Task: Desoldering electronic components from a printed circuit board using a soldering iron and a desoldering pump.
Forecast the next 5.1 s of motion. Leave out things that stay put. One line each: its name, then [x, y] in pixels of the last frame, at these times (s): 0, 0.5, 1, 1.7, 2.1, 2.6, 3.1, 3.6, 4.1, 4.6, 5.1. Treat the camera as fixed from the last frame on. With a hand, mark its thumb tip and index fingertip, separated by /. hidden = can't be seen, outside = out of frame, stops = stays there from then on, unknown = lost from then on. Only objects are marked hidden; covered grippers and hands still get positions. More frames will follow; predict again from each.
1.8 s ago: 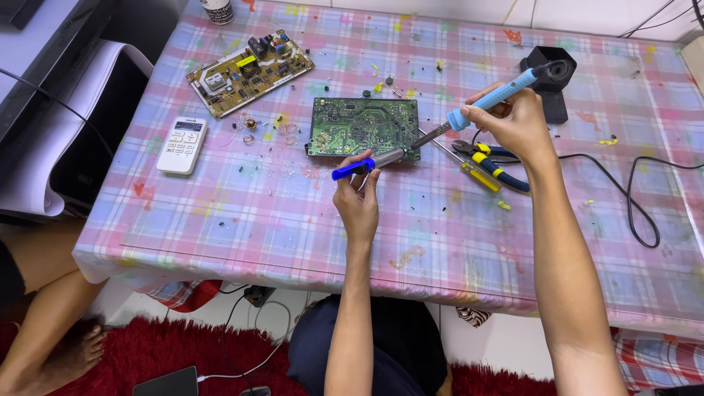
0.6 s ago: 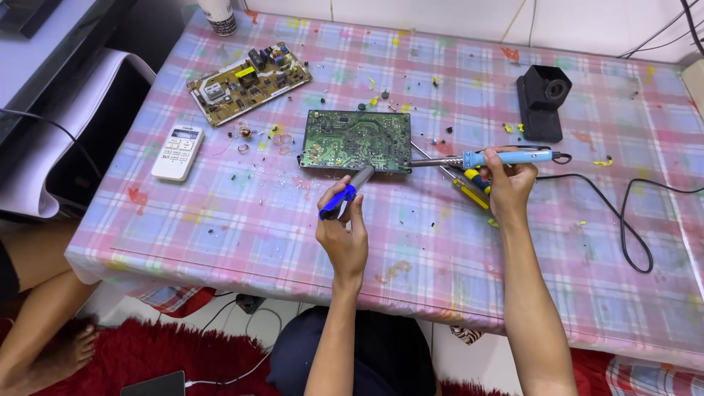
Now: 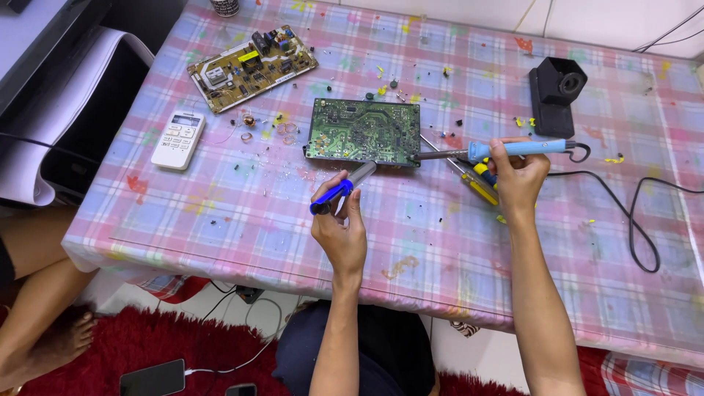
light blue soldering iron: [495, 150] [478, 129] [474, 121] [493, 151] [490, 141] [471, 121] [490, 157] [476, 143] [494, 157] [483, 155] [479, 156]
right hand: [493, 139]/[494, 143] [457, 135]/[460, 129] [458, 123]/[463, 117] [495, 140]/[498, 141] [487, 131]/[493, 134] [456, 122]/[460, 118] [491, 148]/[497, 153] [461, 134]/[467, 141] [493, 146]/[497, 149] [484, 145]/[487, 147] [481, 145]/[483, 147]

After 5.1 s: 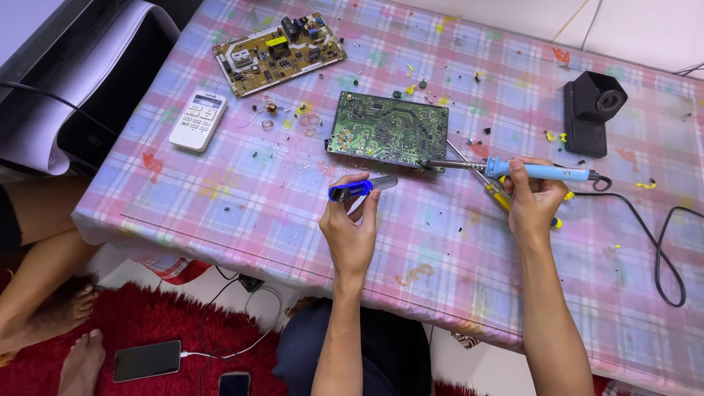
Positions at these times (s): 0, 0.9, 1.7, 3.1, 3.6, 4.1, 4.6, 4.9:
light blue soldering iron: [510, 168] [504, 125] [481, 118] [490, 129] stops
blue and silver desoldering pump: [363, 187] [365, 188] [340, 188] [311, 190] [333, 187] [342, 202] [319, 211] [328, 194]
left hand: [377, 190]/[362, 179] [377, 191]/[360, 180] [329, 193]/[330, 183] [315, 198]/[292, 213] [335, 178]/[343, 169] [338, 209]/[354, 218] [318, 205]/[304, 216] [338, 189]/[326, 176]
right hand: [514, 157]/[515, 159] [485, 125]/[489, 122] [462, 129]/[465, 122] [470, 134]/[474, 131] stops

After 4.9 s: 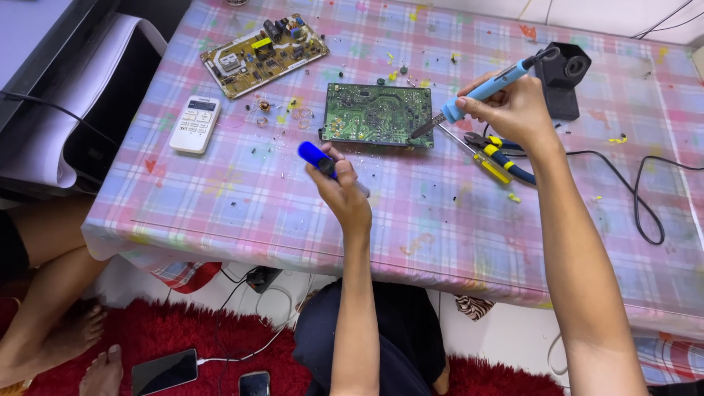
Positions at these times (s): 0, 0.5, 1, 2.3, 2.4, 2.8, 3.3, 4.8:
light blue soldering iron: [474, 97] [482, 160] [484, 162] [446, 194] [446, 193] [448, 193] [460, 169] [542, 123]
blue and silver desoldering pump: [331, 168] [339, 157] [359, 149] [365, 149] [363, 148] [357, 148] [359, 149] [326, 112]
left hand: [339, 162]/[327, 153] [356, 149]/[336, 150] [374, 146]/[352, 141] [380, 148]/[359, 142] [379, 148]/[358, 143] [373, 147]/[351, 142] [374, 147]/[353, 143] [346, 94]/[340, 91]
right hand: [457, 102]/[461, 99] [475, 152]/[477, 150] [484, 156]/[483, 156] [441, 195]/[442, 197] [442, 195]/[443, 196] [442, 195]/[443, 196] [455, 167]/[460, 165] [553, 114]/[551, 117]

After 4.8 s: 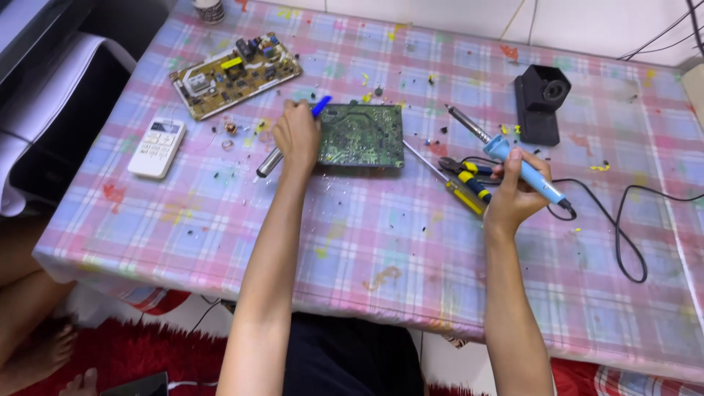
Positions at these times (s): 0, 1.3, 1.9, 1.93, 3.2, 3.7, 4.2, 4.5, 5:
light blue soldering iron: [509, 157] [465, 175] [462, 175] [462, 175] [419, 126] [416, 127] [450, 137] [465, 182] [406, 245]
blue and silver desoldering pump: [294, 136] [320, 186] [318, 190] [318, 190] [308, 194] [309, 194] [301, 195] [308, 190] [300, 189]
left hand: [314, 118]/[308, 116] [328, 184]/[313, 179] [334, 186]/[311, 181] [335, 186]/[311, 181] [317, 196]/[304, 185] [320, 196]/[306, 185] [312, 197]/[298, 185] [321, 191]/[305, 183] [314, 190]/[295, 181]
right hand: [520, 149]/[519, 152] [469, 159]/[467, 166] [467, 158]/[464, 166] [467, 158]/[464, 166] [405, 117]/[412, 126] [402, 117]/[409, 128] [442, 125]/[448, 148] [472, 167]/[471, 179] [400, 244]/[406, 246]

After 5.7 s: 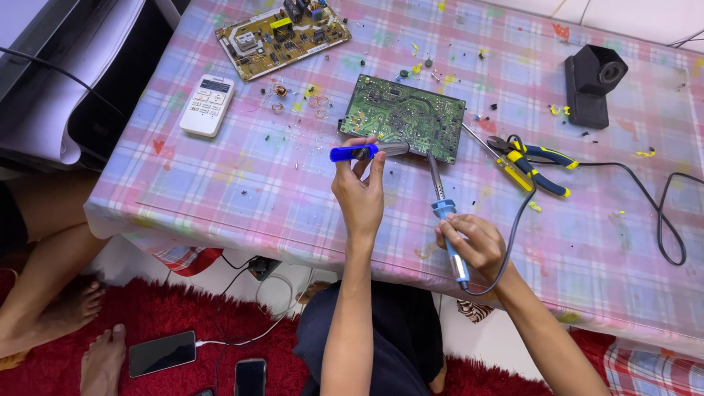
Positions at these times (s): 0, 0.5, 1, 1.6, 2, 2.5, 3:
light blue soldering iron: [448, 222] [457, 216] [519, 161] [513, 152] [515, 152] stops
blue and silver desoldering pump: [368, 151] [366, 150] [376, 150] [390, 150] stops
left hand: [382, 152]/[365, 143] [378, 151]/[362, 142] [389, 153]/[374, 141] [402, 152]/[386, 143] stops
right hand: [438, 224]/[440, 224] [449, 220]/[455, 217] [530, 149]/[531, 162] [527, 139]/[526, 151] [524, 138]/[524, 148] [527, 141]/[521, 149] [531, 141]/[527, 150]

